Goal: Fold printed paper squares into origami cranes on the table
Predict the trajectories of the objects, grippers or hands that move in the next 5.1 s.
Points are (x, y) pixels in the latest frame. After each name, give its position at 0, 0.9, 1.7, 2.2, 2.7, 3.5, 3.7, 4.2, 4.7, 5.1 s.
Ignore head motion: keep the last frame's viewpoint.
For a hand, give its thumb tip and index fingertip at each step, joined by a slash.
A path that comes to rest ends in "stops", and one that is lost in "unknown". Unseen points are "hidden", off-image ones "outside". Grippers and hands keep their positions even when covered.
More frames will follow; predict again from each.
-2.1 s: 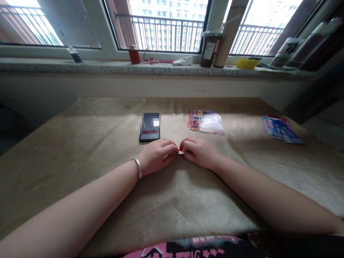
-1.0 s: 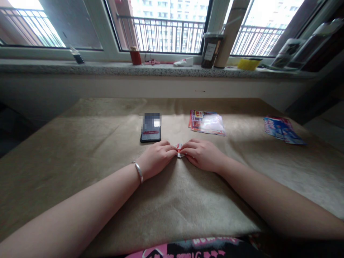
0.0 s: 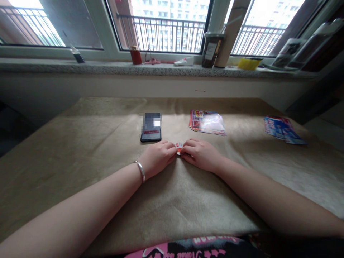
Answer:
left hand: (178, 154)/(175, 155) (176, 154)/(179, 153) (179, 157)/(180, 155) (178, 156)/(178, 155) (178, 157)/(177, 156) (175, 156)/(178, 156) (172, 154)/(176, 156) (171, 155)/(176, 157) (170, 157)/(172, 158) (166, 154)/(174, 157)
right hand: (182, 156)/(182, 155) (182, 150)/(184, 153) (182, 150)/(184, 151) (183, 151)/(184, 152) (185, 151)/(185, 153) (186, 152)/(184, 154) (189, 153)/(186, 155) (192, 152)/(188, 156) stops

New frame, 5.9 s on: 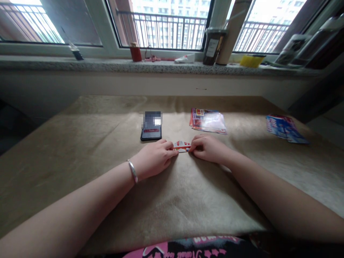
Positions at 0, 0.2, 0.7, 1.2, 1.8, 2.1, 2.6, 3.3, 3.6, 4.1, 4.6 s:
left hand: (170, 156)/(178, 156) (169, 155)/(177, 156) (170, 155)/(176, 154) (174, 155)/(183, 151) (173, 154)/(181, 152) (172, 153)/(182, 149) (176, 156)/(180, 151) (174, 155)/(179, 148) (174, 155)/(179, 147) (173, 153)/(178, 151) (175, 153)/(178, 153)
right hand: (195, 151)/(190, 154) (194, 150)/(191, 152) (190, 149)/(183, 141) (188, 149)/(184, 147) (192, 148)/(184, 150) (190, 149)/(182, 149) (186, 153)/(184, 149) (187, 151)/(183, 145) (187, 151)/(183, 148) (187, 150)/(184, 150) (184, 150)/(182, 151)

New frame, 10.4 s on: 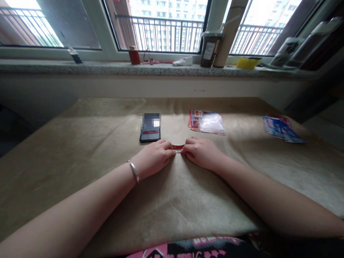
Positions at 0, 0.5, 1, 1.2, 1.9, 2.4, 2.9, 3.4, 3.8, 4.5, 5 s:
left hand: (171, 155)/(176, 155) (170, 155)/(174, 156) (168, 155)/(170, 157) (166, 155)/(171, 155) (170, 155)/(173, 156) (167, 154)/(174, 155) (171, 157)/(176, 153) (172, 154)/(175, 152) (171, 153)/(176, 150) (172, 153)/(179, 146) (173, 153)/(179, 148)
right hand: (186, 152)/(184, 154) (189, 152)/(187, 154) (191, 153)/(187, 156) (190, 153)/(187, 156) (184, 154)/(181, 156) (188, 153)/(186, 155) (182, 153)/(182, 151) (181, 151)/(182, 151) (181, 146)/(181, 147) stops

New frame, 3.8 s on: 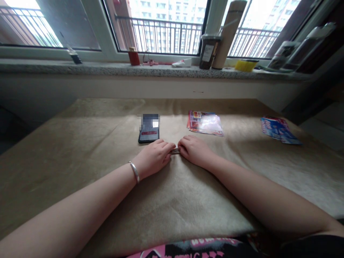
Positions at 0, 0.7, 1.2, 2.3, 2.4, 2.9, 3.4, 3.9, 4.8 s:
left hand: (169, 154)/(174, 151) (170, 154)/(178, 147) (171, 154)/(177, 149) (173, 152)/(168, 155) (173, 152)/(168, 155) (170, 152)/(169, 154) (166, 150)/(172, 145) (170, 154)/(174, 157) (171, 156)/(174, 155)
right hand: (179, 147)/(179, 148) (180, 145)/(180, 145) (180, 146)/(179, 146) (178, 152)/(179, 152) (179, 152)/(180, 152) (183, 151)/(185, 152) (184, 150)/(185, 152) (181, 155)/(179, 155) (180, 152)/(180, 154)

